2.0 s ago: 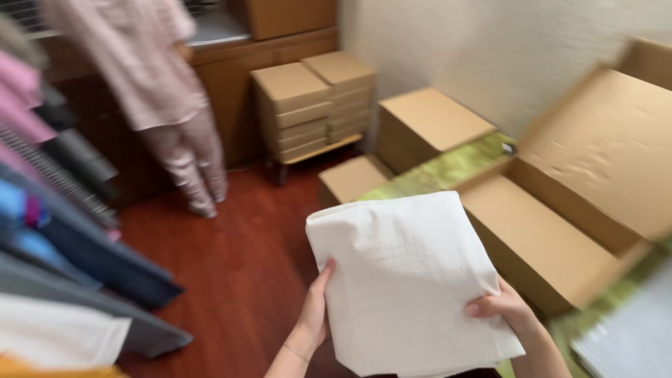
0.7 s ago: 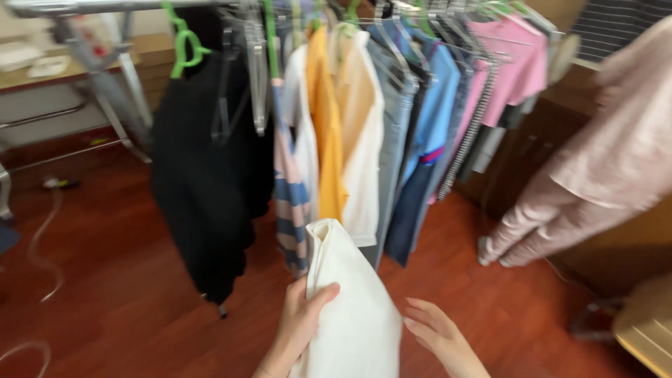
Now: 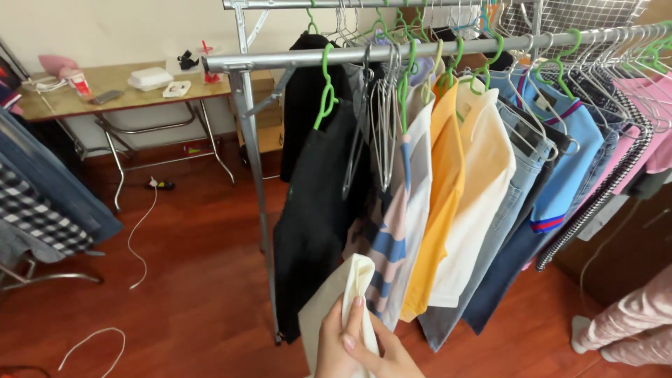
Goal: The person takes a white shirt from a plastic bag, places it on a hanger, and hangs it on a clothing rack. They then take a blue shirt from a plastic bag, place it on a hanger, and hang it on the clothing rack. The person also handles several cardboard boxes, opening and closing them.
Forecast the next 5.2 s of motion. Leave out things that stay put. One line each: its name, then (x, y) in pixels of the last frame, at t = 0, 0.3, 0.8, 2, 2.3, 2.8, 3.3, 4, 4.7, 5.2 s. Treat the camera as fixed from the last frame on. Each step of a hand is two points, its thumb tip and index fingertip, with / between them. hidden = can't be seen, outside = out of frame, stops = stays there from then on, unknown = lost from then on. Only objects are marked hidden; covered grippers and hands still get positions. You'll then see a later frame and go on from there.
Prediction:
white shirt: (341, 310) (352, 307) (335, 313) (380, 311) (388, 323) (370, 320) (340, 313) (302, 305) (341, 291) (363, 305)
black plastic hanger: (357, 131) (357, 131) (357, 131) (357, 131) (357, 131) (357, 131) (357, 131) (372, 133) (499, 303) (455, 342)
left hand: (363, 298)/(368, 317) (335, 270)/(341, 263) (329, 259)/(342, 244) (315, 253)/(307, 241) (391, 342)/(368, 279) (378, 299)/(382, 275) (331, 270)/(337, 248) (309, 246)/(309, 255) (348, 216)/(348, 219) (436, 291)/(437, 271)
right hand: (343, 333)/(348, 303) (368, 300)/(356, 300) (369, 288)/(367, 271) (440, 257)/(428, 268) (397, 249)/(402, 277) (391, 256)/(390, 250) (403, 268)/(404, 247) (372, 162)/(369, 148) outside/(536, 360) outside

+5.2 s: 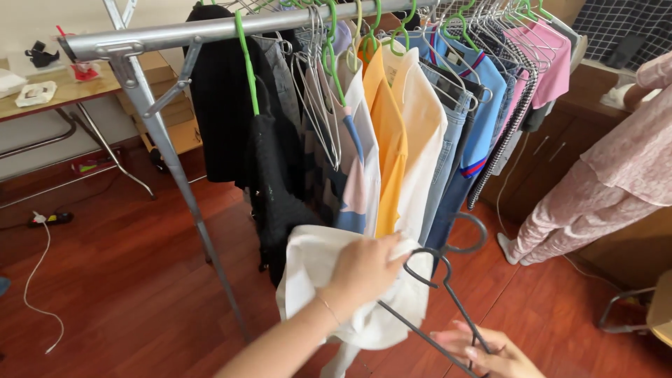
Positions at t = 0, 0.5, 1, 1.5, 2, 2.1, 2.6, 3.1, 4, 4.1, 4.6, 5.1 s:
white shirt: (341, 289) (368, 292) (324, 299) (325, 321) (295, 328) (292, 319) (301, 302) (321, 297) (356, 307) (349, 315) (374, 341) (399, 308)
black plastic hanger: (430, 294) (463, 294) (424, 281) (396, 285) (358, 270) (351, 260) (322, 250) (327, 243) (360, 261) (359, 267) (407, 292) (447, 272)
left hand: (408, 255)/(404, 234) (309, 251)/(276, 218) (265, 229)/(259, 191) (317, 273)/(292, 281) (297, 262)/(268, 278) (286, 259)/(261, 277) (267, 271)/(244, 284) (268, 267)/(252, 278) (318, 278)/(304, 286) (323, 282)/(294, 292) (358, 306)/(334, 300) (319, 245)/(316, 233)
right hand: (468, 354)/(451, 324) (501, 354)/(482, 355) (477, 325)/(464, 301) (461, 323)/(438, 300) (430, 260)/(409, 251) (382, 290)/(371, 282) (427, 240)/(431, 249) (454, 216)/(461, 232) (363, 355)/(363, 353) (418, 315)/(407, 322) (444, 304)/(438, 301) (474, 304)/(462, 288)

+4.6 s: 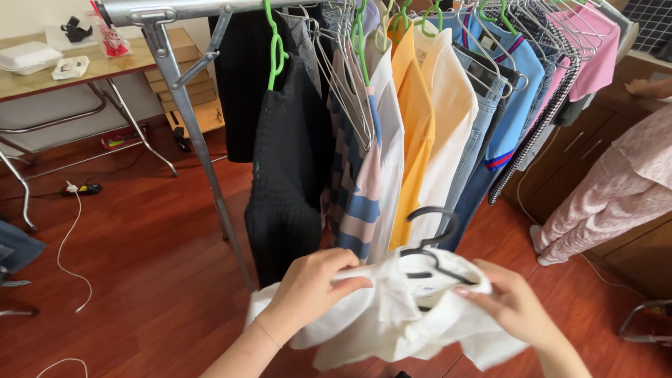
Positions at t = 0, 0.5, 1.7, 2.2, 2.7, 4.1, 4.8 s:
white shirt: (388, 315) (414, 288) (381, 187) (399, 166) (363, 128) (328, 130) hidden
black plastic hanger: (422, 275) (464, 260) (366, 178) (388, 139) (349, 18) hidden hidden
bunch of wire hangers: (349, 84) (349, 84) (350, 53) (311, 76) (278, 88) (284, 103) hidden
left hand: (371, 285)/(348, 278) (335, 225)/(332, 214) (374, 93)/(371, 96) (322, 96)/(329, 99) (286, 107)/(296, 111) (387, 218)/(385, 195) outside
right hand: (459, 291)/(453, 289) (489, 295)/(478, 278) (375, 219)/(375, 197) (393, 177)/(391, 164) (345, 60)/(348, 47) (502, 313)/(498, 298) outside

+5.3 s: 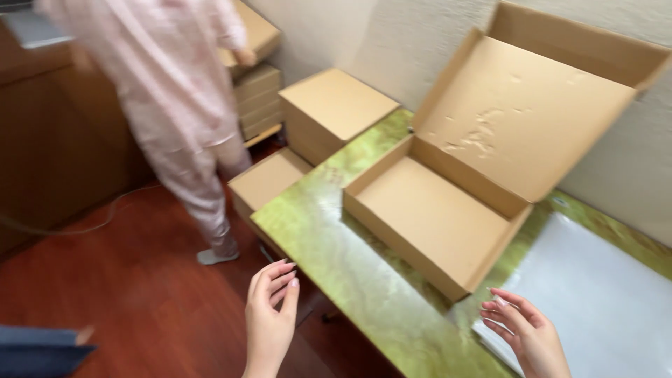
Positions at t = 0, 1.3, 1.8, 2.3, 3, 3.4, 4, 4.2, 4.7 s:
cardboard box with dented lid: (452, 200) (434, 208) (433, 202) (430, 226) (415, 247) (415, 244) (448, 192) stops
left hand: (293, 282)/(292, 270) (427, 114)/(422, 105) (430, 88)/(431, 83) (359, 132)/(376, 138) (335, 207)/(329, 199) (334, 201)/(336, 206) (356, 109)/(368, 118) (365, 108)/(364, 111) (374, 114)/(369, 106)
right hand: (499, 305)/(491, 294) (495, 239)/(514, 232) (490, 238)/(508, 229) (567, 272)/(539, 262) (474, 305)/(481, 310) (484, 306)/(478, 306) (607, 231)/(586, 211) (579, 218)/(572, 209) (583, 207)/(565, 212)

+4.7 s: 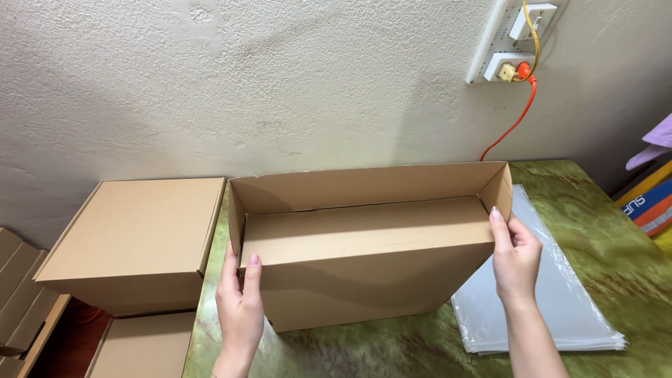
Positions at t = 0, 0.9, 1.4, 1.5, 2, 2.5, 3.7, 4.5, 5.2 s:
cardboard box with dented lid: (368, 252) (373, 266) (379, 306) (383, 323) (368, 336) outside outside outside outside
left hand: (253, 259)/(229, 241) (250, 260)/(262, 251) (244, 377)/(228, 339) outside outside outside outside outside outside
right hand: (496, 214)/(484, 223) (502, 225)/(480, 218) (530, 305)/(496, 282) (528, 328)/(488, 314) (480, 352)/(470, 342) outside/(344, 363) (50, 357)/(55, 349) outside/(5, 301) outside

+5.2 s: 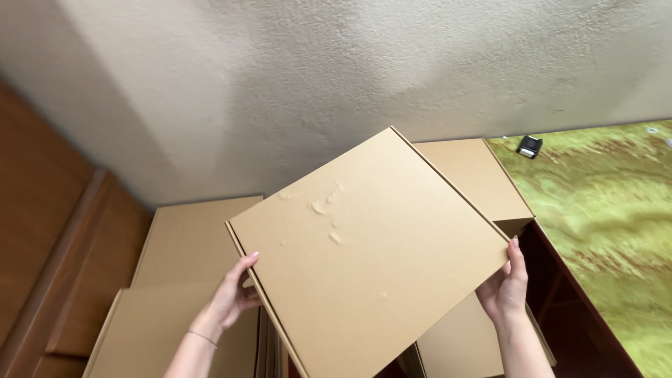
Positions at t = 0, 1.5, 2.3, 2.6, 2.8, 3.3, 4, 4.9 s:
cardboard box with dented lid: (368, 252) (445, 170) (446, 155) (449, 145) stops
left hand: (257, 256)/(265, 258) (392, 146)/(393, 151) (399, 155)/(399, 124) (448, 162)/(461, 151) (485, 201)/(498, 195) (616, 322)/(630, 320) outside outside
right hand: (514, 239)/(485, 233) (477, 196)/(483, 209) (480, 212)/(483, 223) (533, 292)/(522, 290) outside outside outside outside

